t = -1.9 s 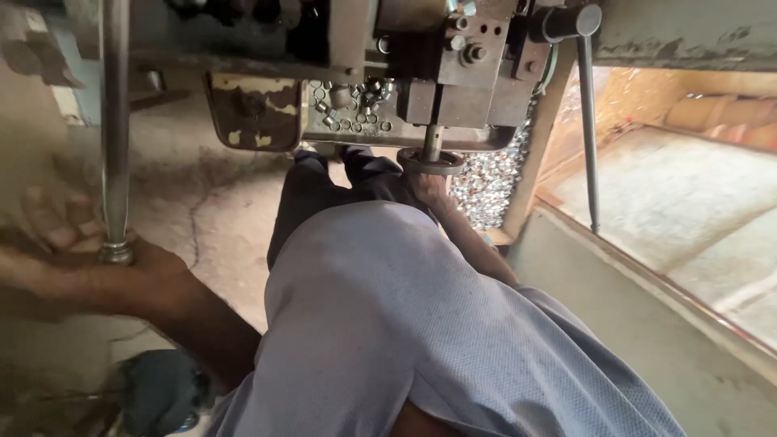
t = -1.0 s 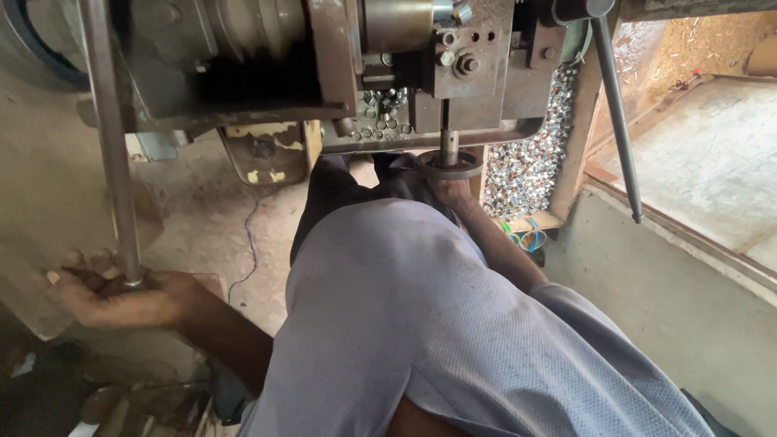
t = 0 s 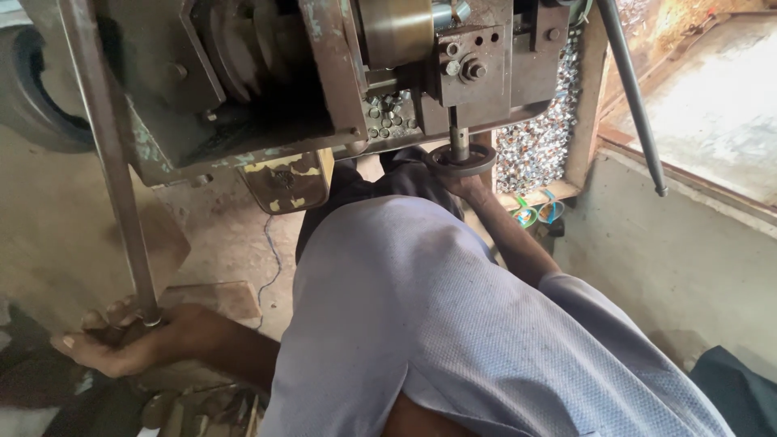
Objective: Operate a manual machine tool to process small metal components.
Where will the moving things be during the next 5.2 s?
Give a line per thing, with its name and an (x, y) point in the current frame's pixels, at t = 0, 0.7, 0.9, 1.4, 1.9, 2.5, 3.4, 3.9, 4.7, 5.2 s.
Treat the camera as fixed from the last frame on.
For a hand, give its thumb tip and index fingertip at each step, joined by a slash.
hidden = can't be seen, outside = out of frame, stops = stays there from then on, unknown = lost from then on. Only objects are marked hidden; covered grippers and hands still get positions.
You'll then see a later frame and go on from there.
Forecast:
long steel lever: (114, 158) (114, 144) (116, 139) (133, 131) (133, 137) (123, 145) (147, 165) (138, 147) (119, 142) (119, 140)
dark metal handwheel: (461, 159) (470, 181) (472, 184) (477, 186) (482, 188) (475, 186) (480, 176) (473, 182) stops
left hand: (122, 308)/(70, 344) (106, 293)/(43, 325) (93, 282)/(29, 315) (119, 277)/(47, 315) (107, 288)/(51, 316) (131, 284)/(51, 325) (83, 295)/(43, 293) (131, 277)/(61, 307) (73, 281)/(23, 310) (84, 283)/(30, 307)
right hand: (434, 170)/(426, 160) (459, 190)/(455, 181) (466, 218)/(464, 210) (451, 198)/(452, 184) (539, 186)/(498, 181) (535, 179)/(490, 177) (449, 182)/(451, 176) (452, 185)/(449, 181) (446, 190)/(449, 178) (527, 175)/(485, 171)

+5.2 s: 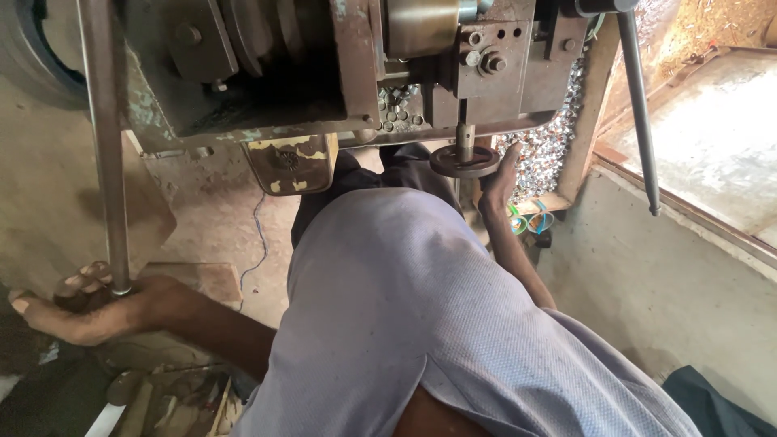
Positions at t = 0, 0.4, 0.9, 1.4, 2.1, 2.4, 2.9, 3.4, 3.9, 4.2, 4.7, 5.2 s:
long steel lever: (108, 137) (109, 139) (114, 138) (117, 141) (112, 139) (114, 143) (99, 128) (85, 115) (102, 118) (90, 115) stops
left hand: (86, 281)/(33, 307) (86, 275)/(41, 304) (77, 295)/(30, 300) (105, 275)/(55, 308) (90, 268)/(34, 307) (67, 317)/(22, 296) (79, 309)/(28, 304) (65, 273)/(11, 305) (92, 276)/(47, 303) (52, 289)/(5, 298) (63, 282)/(13, 299) (58, 294)/(9, 303)
right hand: (522, 148)/(480, 148) (523, 145)/(479, 151) (462, 159)/(457, 162) (457, 165)/(442, 159) (459, 170)/(446, 174) (519, 149)/(485, 147) (518, 141)/(475, 150) (473, 168)/(467, 173) (452, 170)/(444, 164) (467, 183)/(456, 181) (505, 152)/(469, 158) (514, 146)/(470, 150)

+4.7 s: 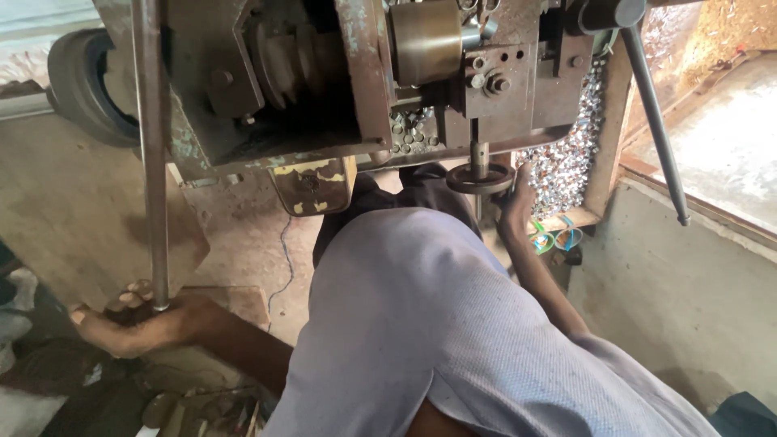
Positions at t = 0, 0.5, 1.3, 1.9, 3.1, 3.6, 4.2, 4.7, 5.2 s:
left hand: (127, 294)/(88, 309) (123, 305)/(85, 312) (140, 283)/(96, 310) (124, 291)/(81, 310) (135, 295)/(97, 313) (138, 288)/(98, 316) (136, 295)/(94, 323) (126, 284)/(86, 313) (125, 291)/(88, 315)
right hand: (531, 168)/(495, 174) (541, 161)/(496, 166) (465, 204)/(458, 200) (493, 197)/(490, 190) (543, 162)/(502, 169) (503, 182)/(496, 184) (454, 184)/(453, 179) (458, 195)/(461, 185) (539, 160)/(497, 167)

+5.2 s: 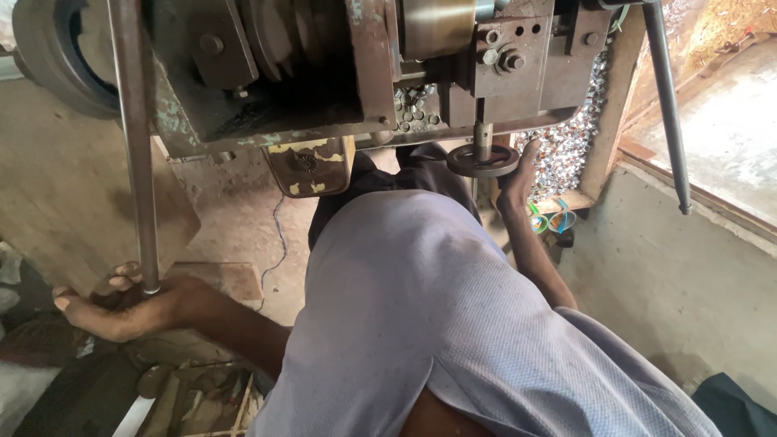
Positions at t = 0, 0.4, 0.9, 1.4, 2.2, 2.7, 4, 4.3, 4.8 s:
left hand: (108, 278)/(68, 303) (117, 278)/(73, 305) (116, 273)/(76, 301) (131, 274)/(90, 299) (110, 280)/(71, 308) (115, 273)/(71, 305) (106, 277)/(63, 308) (115, 276)/(71, 306) (115, 279)/(77, 305)
right hand: (541, 143)/(496, 149) (545, 143)/(499, 149) (511, 168)/(500, 169) (463, 160)/(453, 155) (528, 146)/(495, 150) (539, 139)/(495, 149) (450, 176)/(449, 168) (476, 169)/(473, 154) (542, 146)/(500, 146)

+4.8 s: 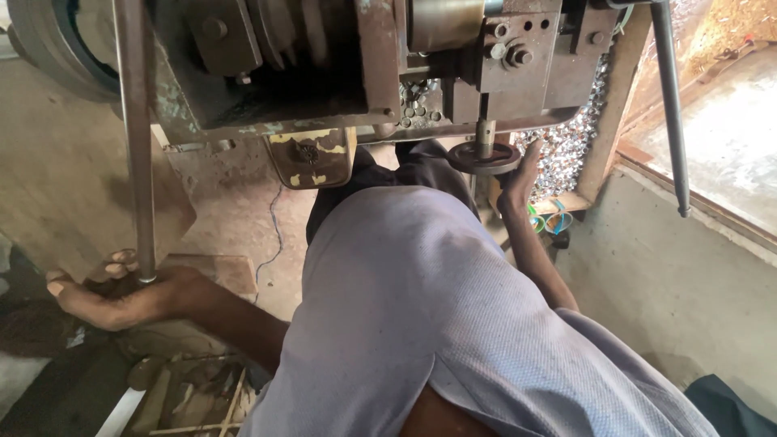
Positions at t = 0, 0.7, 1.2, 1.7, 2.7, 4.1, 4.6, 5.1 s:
left hand: (107, 268)/(67, 294) (108, 271)/(69, 294) (108, 271)/(67, 290) (112, 265)/(68, 296) (109, 270)/(67, 294) (122, 274)/(79, 303) (119, 271)/(71, 302) (119, 268)/(77, 301)
right hand: (542, 145)/(500, 144) (484, 159)/(478, 160) (459, 179)/(456, 178) (457, 179)/(452, 184) (541, 145)/(497, 150) (462, 163)/(457, 156) (450, 176)/(449, 170) (546, 141)/(500, 145)

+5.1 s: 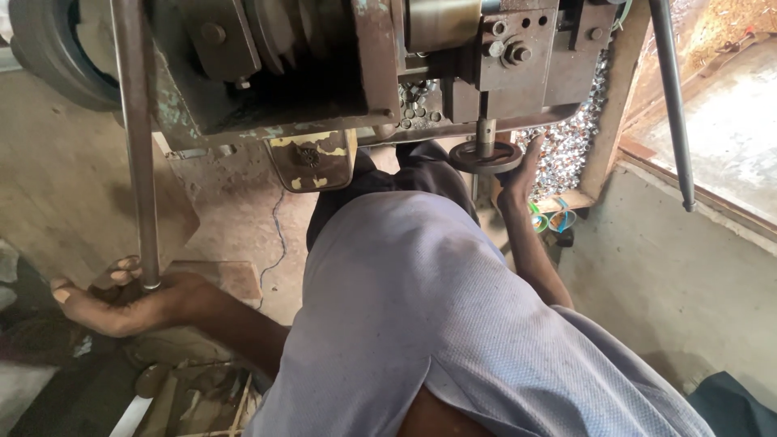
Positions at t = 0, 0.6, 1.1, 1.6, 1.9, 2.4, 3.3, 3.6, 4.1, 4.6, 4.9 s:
long steel lever: (138, 134) (142, 134) (145, 142) (142, 143) (140, 139) (144, 141) (143, 141) (141, 139) (148, 144) (180, 169) (216, 175)
left hand: (117, 271)/(76, 304) (118, 274)/(75, 299) (128, 263)/(76, 293) (109, 277)/(70, 302) (110, 273)/(69, 301) (111, 276)/(72, 300) (111, 274)/(70, 298) (118, 267)/(74, 299) (154, 274)/(101, 305) (162, 275)/(102, 290) (156, 305)/(162, 252)
right hand: (544, 140)/(498, 145) (493, 160)/(477, 175) (459, 177)/(457, 183) (445, 176)/(444, 176) (471, 167)/(469, 156) (541, 146)/(499, 148) (477, 167)/(473, 166) (450, 180)/(448, 175) (452, 164)/(445, 158) (463, 171)/(448, 161) (475, 179)/(472, 177)

